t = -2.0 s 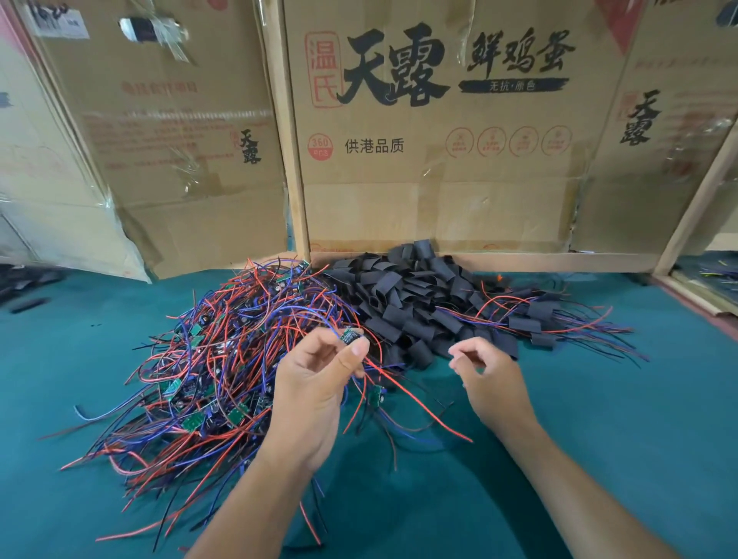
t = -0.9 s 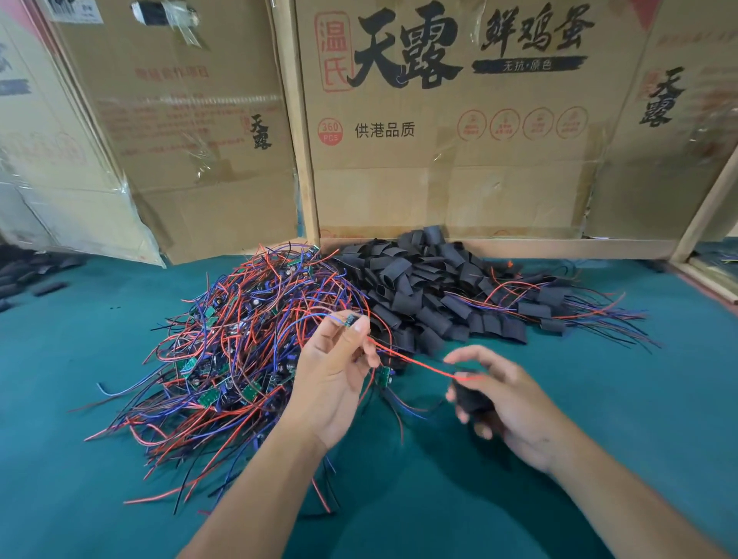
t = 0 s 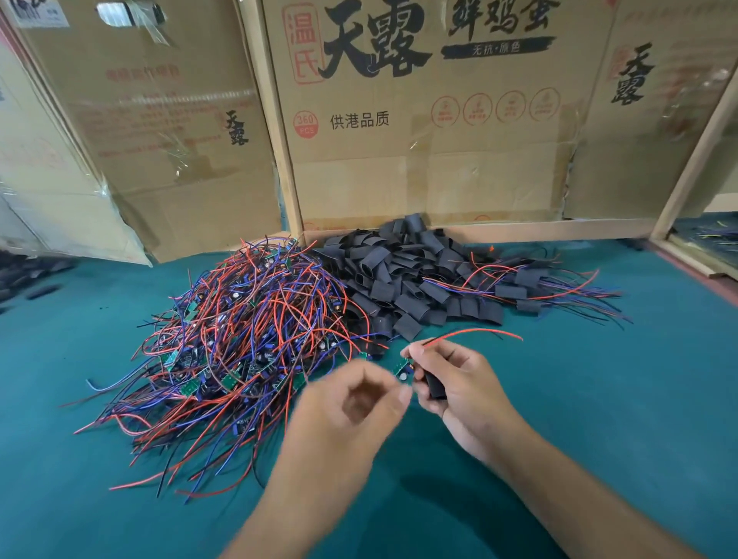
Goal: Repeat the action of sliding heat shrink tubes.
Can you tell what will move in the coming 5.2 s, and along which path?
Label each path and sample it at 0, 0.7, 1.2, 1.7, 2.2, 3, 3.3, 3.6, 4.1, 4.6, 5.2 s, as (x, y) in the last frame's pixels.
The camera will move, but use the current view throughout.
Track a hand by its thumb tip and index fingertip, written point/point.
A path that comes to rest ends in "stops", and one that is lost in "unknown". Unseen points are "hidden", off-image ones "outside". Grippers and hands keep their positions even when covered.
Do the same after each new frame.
small circuit board with wires: (406, 370) (394, 366) (369, 387) (369, 438) (356, 423) (361, 421) (355, 419) (350, 418) (350, 423) (350, 423) (366, 437)
black heat shrink tube: (435, 384) (449, 377) (464, 370) (454, 384) (473, 375) (410, 384) (406, 383) (440, 336) (473, 306) (457, 318) (418, 365)
left hand: (411, 388)/(404, 395) (398, 355)/(407, 356) (386, 359)/(390, 366) (408, 373)/(407, 391) (399, 361)/(405, 380) (410, 356)/(414, 372) (406, 355)/(409, 369) (404, 355)/(404, 371) (406, 361)/(406, 379) (406, 360)/(407, 379) (400, 374)/(398, 384)
right hand: (408, 350)/(404, 362) (424, 343)/(426, 357) (437, 343)/(437, 353) (423, 351)/(424, 364) (438, 350)/(442, 361) (405, 360)/(390, 376) (405, 362)/(383, 378) (448, 329)/(429, 326) (487, 298)/(467, 286) (469, 315)/(451, 299) (420, 362)/(412, 354)

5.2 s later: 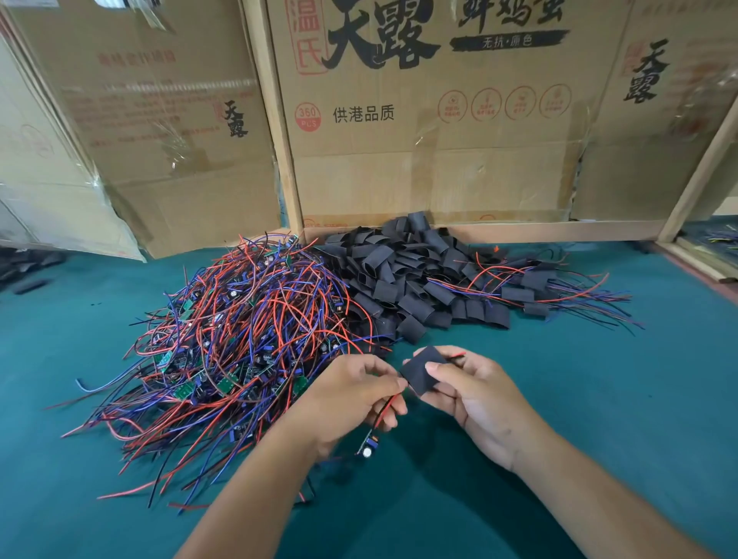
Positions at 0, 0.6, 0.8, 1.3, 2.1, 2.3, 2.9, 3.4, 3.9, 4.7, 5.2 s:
small circuit board with wires: (369, 446) (379, 421) (400, 386) (407, 372) (408, 355) (411, 354) (409, 349) (409, 346) (406, 346) (409, 351) (412, 354)
black heat shrink tube: (423, 370) (433, 363) (439, 352) (444, 356) (440, 348) (442, 346) (437, 341) (442, 341) (440, 343) (435, 346) (429, 350)
left hand: (406, 380)/(403, 390) (394, 411)/(394, 413) (400, 366)/(392, 370) (405, 367)/(406, 364) (406, 370)/(400, 355) (407, 368)/(404, 357) (405, 364)/(404, 352) (405, 357)/(402, 347) (402, 358)/(403, 349) (410, 364)/(402, 357) (409, 366)/(404, 359)
right hand: (426, 367)/(417, 359) (431, 354)/(414, 341) (444, 346)/(415, 326) (445, 341)/(422, 333) (448, 347)/(435, 335) (451, 348)/(436, 336) (454, 344)/(422, 339) (443, 350)/(425, 341) (438, 352)/(418, 344) (441, 348)/(418, 344) (434, 352)/(412, 346)

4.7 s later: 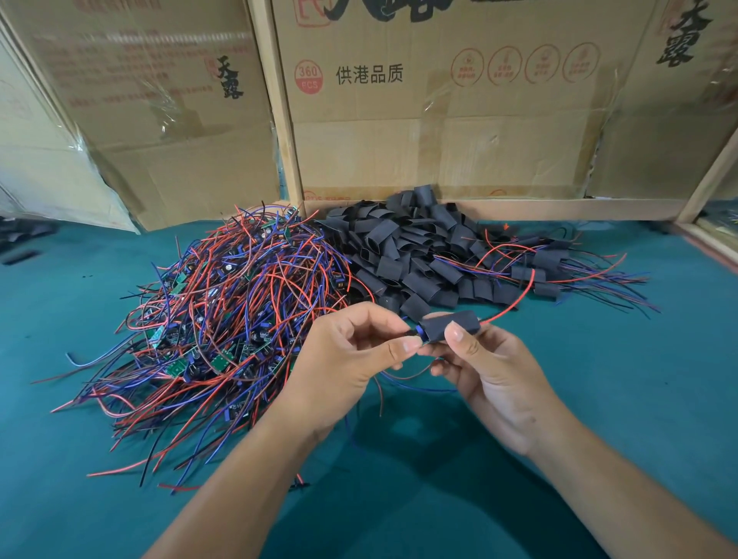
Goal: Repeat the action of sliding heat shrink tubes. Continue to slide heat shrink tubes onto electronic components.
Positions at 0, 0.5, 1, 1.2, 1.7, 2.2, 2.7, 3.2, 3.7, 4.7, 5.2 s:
small circuit board with wires: (420, 332) (423, 336) (428, 337) (431, 339) (440, 337) (464, 321) (543, 241) (528, 225) stops
black heat shrink tube: (450, 327) (443, 332) (439, 335) (441, 337) (445, 336) (468, 318) (543, 241) (528, 225) stops
small circuit board with wires: hidden hidden hidden hidden hidden hidden (365, 341) (365, 341) (391, 347) (430, 344) (370, 298)
left hand: (416, 345)/(408, 338) (415, 347)/(410, 340) (410, 351)/(405, 344) (411, 355)/(406, 347) (414, 351)/(415, 366) (425, 352)/(418, 376) (420, 355)/(410, 378) (433, 383)/(405, 391) (432, 376)/(409, 387) (434, 349)/(439, 336) (385, 314)/(396, 295)
right hand: (452, 329)/(425, 324) (444, 334)/(418, 326) (435, 344)/(416, 335) (424, 348)/(416, 335) (442, 336)/(435, 337) (455, 319)/(452, 324) (555, 226)/(555, 233) (352, 302)/(356, 317) (391, 330)/(402, 328) (443, 283)/(440, 293) (419, 293)/(431, 301)

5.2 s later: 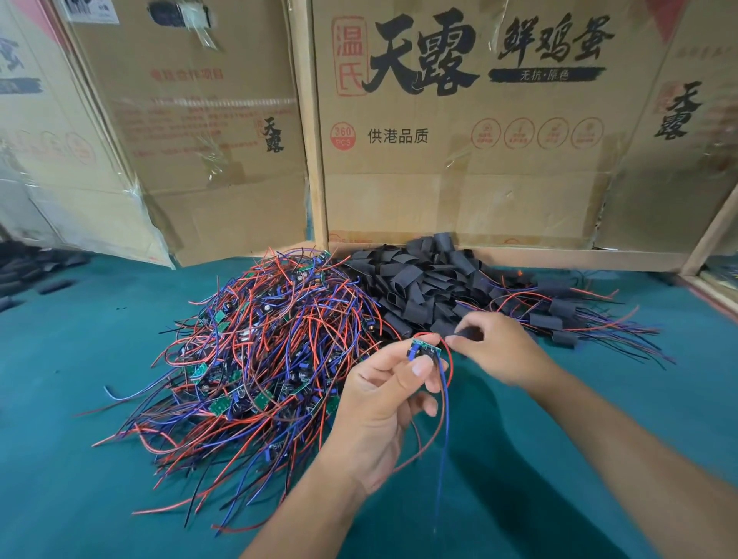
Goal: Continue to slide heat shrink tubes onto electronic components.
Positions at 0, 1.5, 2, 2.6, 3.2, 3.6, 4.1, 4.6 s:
small circuit board with wires: (424, 352) (448, 381) (376, 334) (369, 337) (420, 365) (422, 375) (428, 436) (432, 437)
black heat shrink tube: (470, 332) (476, 398) (505, 357) (489, 410) (475, 370) (502, 356) (486, 386) (486, 405)
left hand: (440, 367)/(441, 346) (464, 388)/(459, 383) (390, 333)/(377, 340) (381, 335)/(375, 342) (439, 368)/(429, 360) (436, 373)/(427, 369) (438, 365)/(414, 402) (448, 377)/(454, 366)
right hand: (447, 339)/(458, 346) (477, 400)/(461, 376) (513, 361)/(494, 349) (492, 409)/(479, 397) (478, 373)/(470, 371) (504, 359)/(501, 359) (489, 387)/(480, 376) (489, 406)/(474, 388)

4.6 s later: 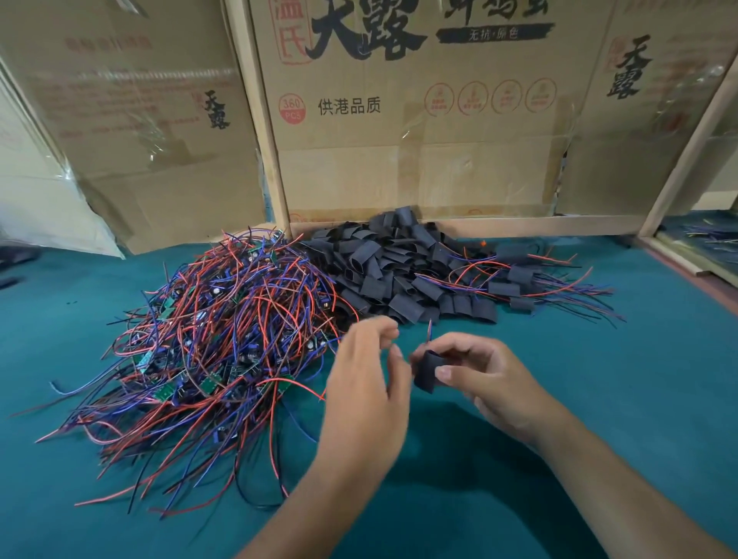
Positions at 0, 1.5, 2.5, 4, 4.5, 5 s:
small circuit board with wires: (375, 406) (392, 379) (389, 404) (392, 355) (395, 357) (404, 358)
black heat shrink tube: (430, 371) (476, 311) (439, 350) (419, 351) stops
left hand: (390, 346)/(396, 335) (417, 356)/(417, 379) (411, 351)/(412, 366) (400, 365)/(390, 359) stops
right hand: (431, 371)/(420, 355) (482, 314)/(473, 306) (446, 352)/(429, 340) (422, 361)/(421, 346) (424, 363)/(418, 344) (425, 366)/(410, 349)

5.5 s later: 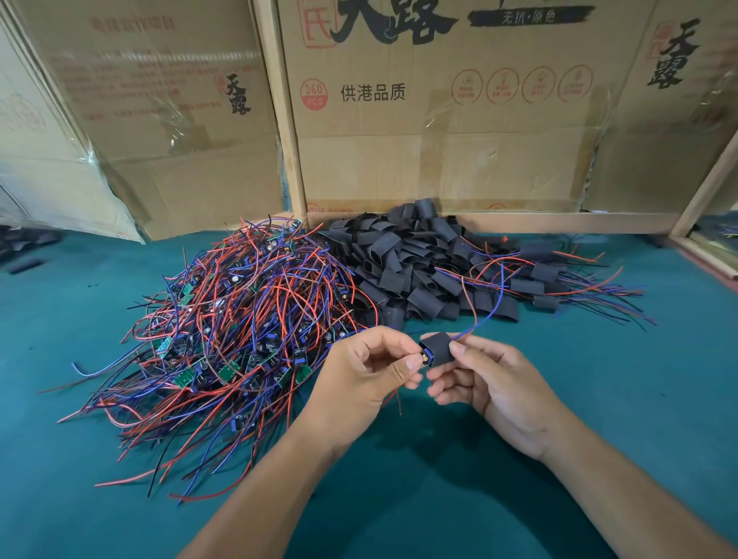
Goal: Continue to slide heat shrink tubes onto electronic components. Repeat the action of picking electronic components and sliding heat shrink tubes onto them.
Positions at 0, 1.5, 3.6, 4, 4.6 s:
small circuit board with wires: (427, 355) (433, 356) (537, 259) stops
black heat shrink tube: (437, 349) (435, 354) (537, 259) stops
small circuit board with wires: hidden hidden (304, 337) (327, 325) (425, 316)
right hand: (450, 344)/(429, 352) (441, 350)/(417, 338) (283, 363)/(315, 338) (320, 332)/(330, 319) (433, 323)/(421, 312)

